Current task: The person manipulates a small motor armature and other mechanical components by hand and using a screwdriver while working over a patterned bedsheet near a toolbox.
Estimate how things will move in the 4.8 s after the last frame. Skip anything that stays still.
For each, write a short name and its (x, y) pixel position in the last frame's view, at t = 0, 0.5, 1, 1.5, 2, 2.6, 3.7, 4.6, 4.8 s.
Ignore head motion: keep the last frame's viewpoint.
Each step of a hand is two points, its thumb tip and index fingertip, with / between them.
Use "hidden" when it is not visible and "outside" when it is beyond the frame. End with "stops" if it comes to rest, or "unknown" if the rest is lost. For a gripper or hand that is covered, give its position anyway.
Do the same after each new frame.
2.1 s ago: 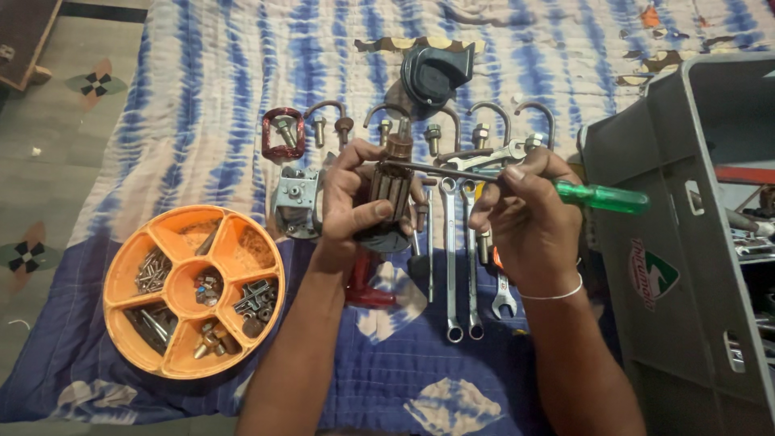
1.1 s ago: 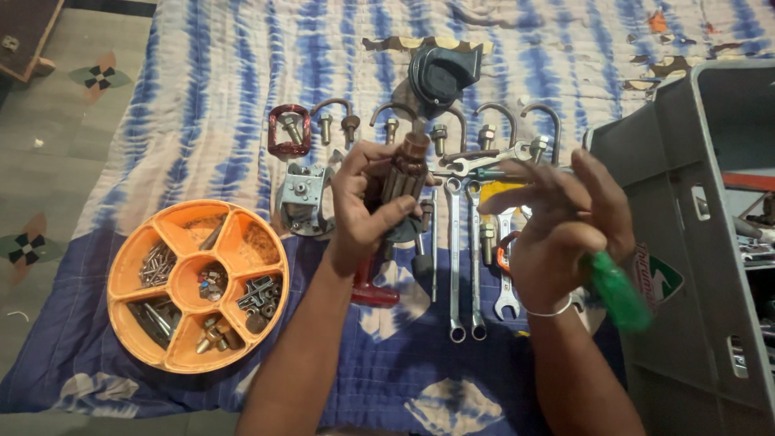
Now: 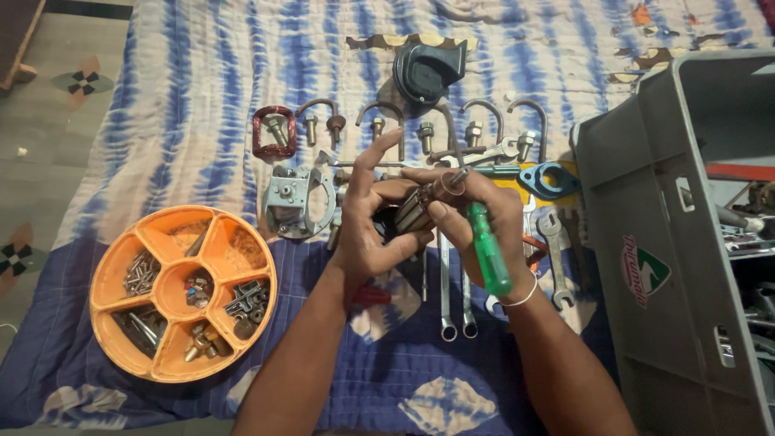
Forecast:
motor armature with black fan disc: (418, 208) (420, 207) (357, 146) (343, 154) (359, 165) (354, 155) (356, 163) (349, 161) (343, 165)
green-handled screwdriver: (476, 212) (475, 192) (563, 189) (493, 205) (488, 195) (500, 226) (456, 237) (484, 230) (504, 212)
left hand: (418, 235)/(397, 136) (406, 214)/(435, 151) (334, 151)/(364, 125) (333, 179)/(345, 125) (360, 196)/(357, 138) (380, 164)/(339, 138) (391, 169)/(350, 148) (377, 165)/(338, 147) (365, 172)/(329, 156)
right hand: (430, 204)/(435, 198) (437, 188)/(433, 181) (618, 204)/(545, 156) (455, 210)/(455, 172) (439, 192)/(452, 196) (475, 205)/(476, 207) (436, 219)/(442, 220) (468, 204)/(473, 226) (489, 190)/(496, 220)

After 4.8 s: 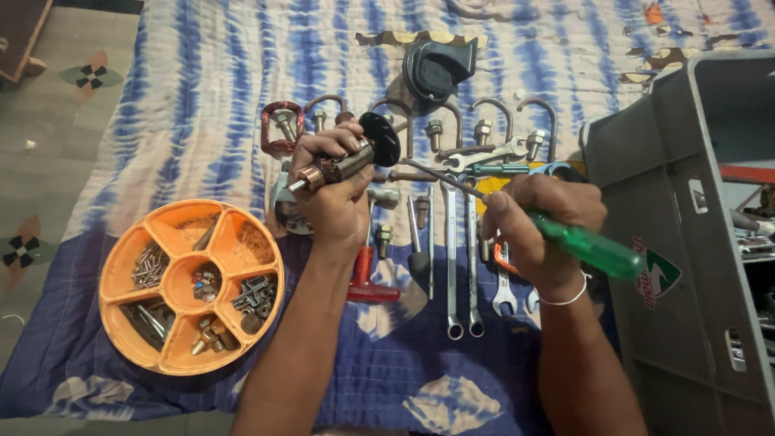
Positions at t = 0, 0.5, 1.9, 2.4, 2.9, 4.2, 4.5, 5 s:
motor armature with black fan disc: (351, 162) (357, 168) (363, 132) stops
green-handled screwdriver: (515, 212) (515, 213) (544, 171) (548, 171) (547, 166) (447, 213) (413, 233) (402, 242)
left hand: (373, 169)/(337, 153) (382, 183)/(348, 163) (358, 140)/(331, 116) (363, 145)/(317, 127) (398, 164)/(322, 124) (361, 146)/(353, 124) (287, 134)/(286, 118) (309, 141)/(313, 126)
right hand: (500, 189)/(506, 220) (493, 190)/(499, 221) (527, 175)/(523, 170) (529, 170)/(530, 164) (529, 171)/(530, 168) (463, 229)/(446, 211) (423, 241)/(421, 236) (402, 264)/(395, 247)

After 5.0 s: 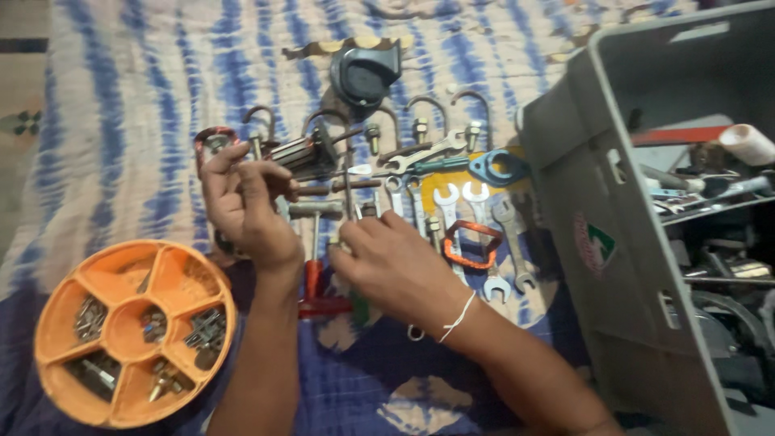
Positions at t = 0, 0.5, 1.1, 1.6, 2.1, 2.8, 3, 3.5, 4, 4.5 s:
long rusty metal rod: hidden hidden hidden outside outside outside outside (771, 121) (772, 124) (735, 118)
dark copper wire coil: hidden hidden (624, 160) (624, 160) (618, 166) (652, 141) (657, 137) (679, 121) stops
left hand: (241, 163)/(243, 148) (362, 176)/(351, 160) (638, 174)/(653, 155) (644, 170)/(647, 157) (639, 169)/(637, 158) (643, 171)/(640, 161) (645, 172)/(642, 161) (642, 172)/(638, 160) (636, 174)/(639, 162) (660, 177)/(663, 151)
right hand: (354, 270)/(344, 254) (566, 410)/(560, 387) outside/(756, 80) (658, 178)/(640, 136) (632, 190)/(596, 161) (664, 144)/(659, 125) (635, 165)/(628, 146) (630, 185)/(609, 157) (631, 189)/(608, 163) (662, 146)/(650, 135)

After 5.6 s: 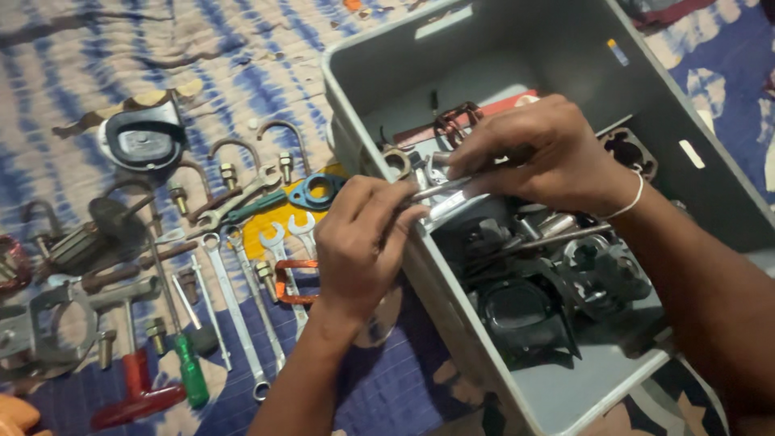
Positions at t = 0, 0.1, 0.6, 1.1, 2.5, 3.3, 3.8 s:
long rusty metal rod: hidden hidden (473, 139) (492, 157) (320, 118) (310, 120) (307, 128)
left hand: (424, 207)/(410, 186) (410, 199)/(397, 184) (359, 181)/(364, 181) (380, 188)/(365, 185) (287, 165)/(291, 166) (286, 160)/(289, 161) (291, 159)/(295, 162)
right hand: (467, 181)/(460, 167) (482, 155)/(475, 146) (539, 87)/(540, 71) (487, 154)/(468, 135) (430, 179)/(405, 151) (589, 78)/(569, 60) (551, 129)/(532, 99)

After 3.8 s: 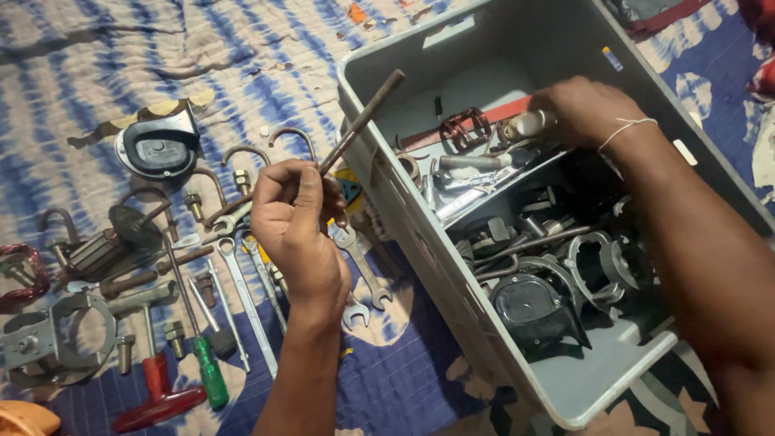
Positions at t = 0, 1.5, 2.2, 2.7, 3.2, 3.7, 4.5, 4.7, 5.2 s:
small white plastic bottle: (536, 121) (519, 104) (503, 97) stops
right hand: (550, 135)/(530, 107) (548, 105)/(541, 77) (539, 137)/(508, 112) (533, 137)/(525, 119) (524, 143)/(522, 136) (532, 146)/(517, 132) (520, 115)/(501, 101) (517, 119)/(504, 107) (514, 115)/(509, 110)

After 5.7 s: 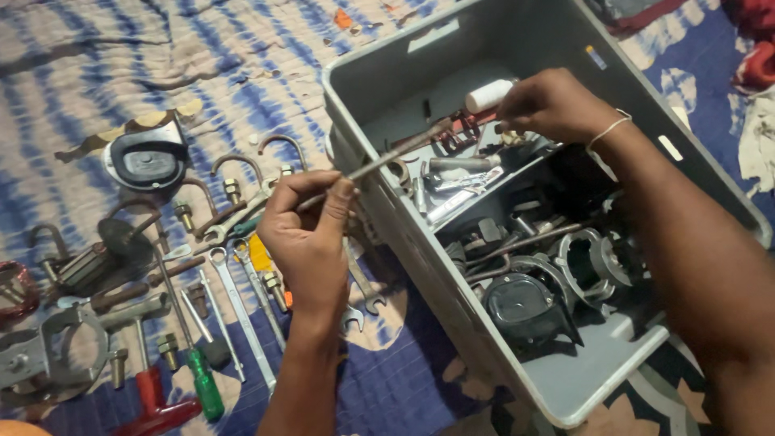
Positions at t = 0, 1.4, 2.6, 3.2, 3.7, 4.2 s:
long rusty metal rod: (378, 163) (389, 193) (354, 185) (337, 185) (300, 182) (191, 187)
left hand: (347, 180)/(337, 178) (348, 221)/(340, 209) (310, 217)/(302, 204) (291, 212)/(287, 202) (240, 213)/(242, 205) (112, 237)/(129, 227)
right hand: (508, 124)/(501, 115) (483, 290)/(430, 261) (545, 242)/(537, 255) (529, 218)/(533, 208) (427, 192)/(382, 176) (408, 198)/(386, 172)

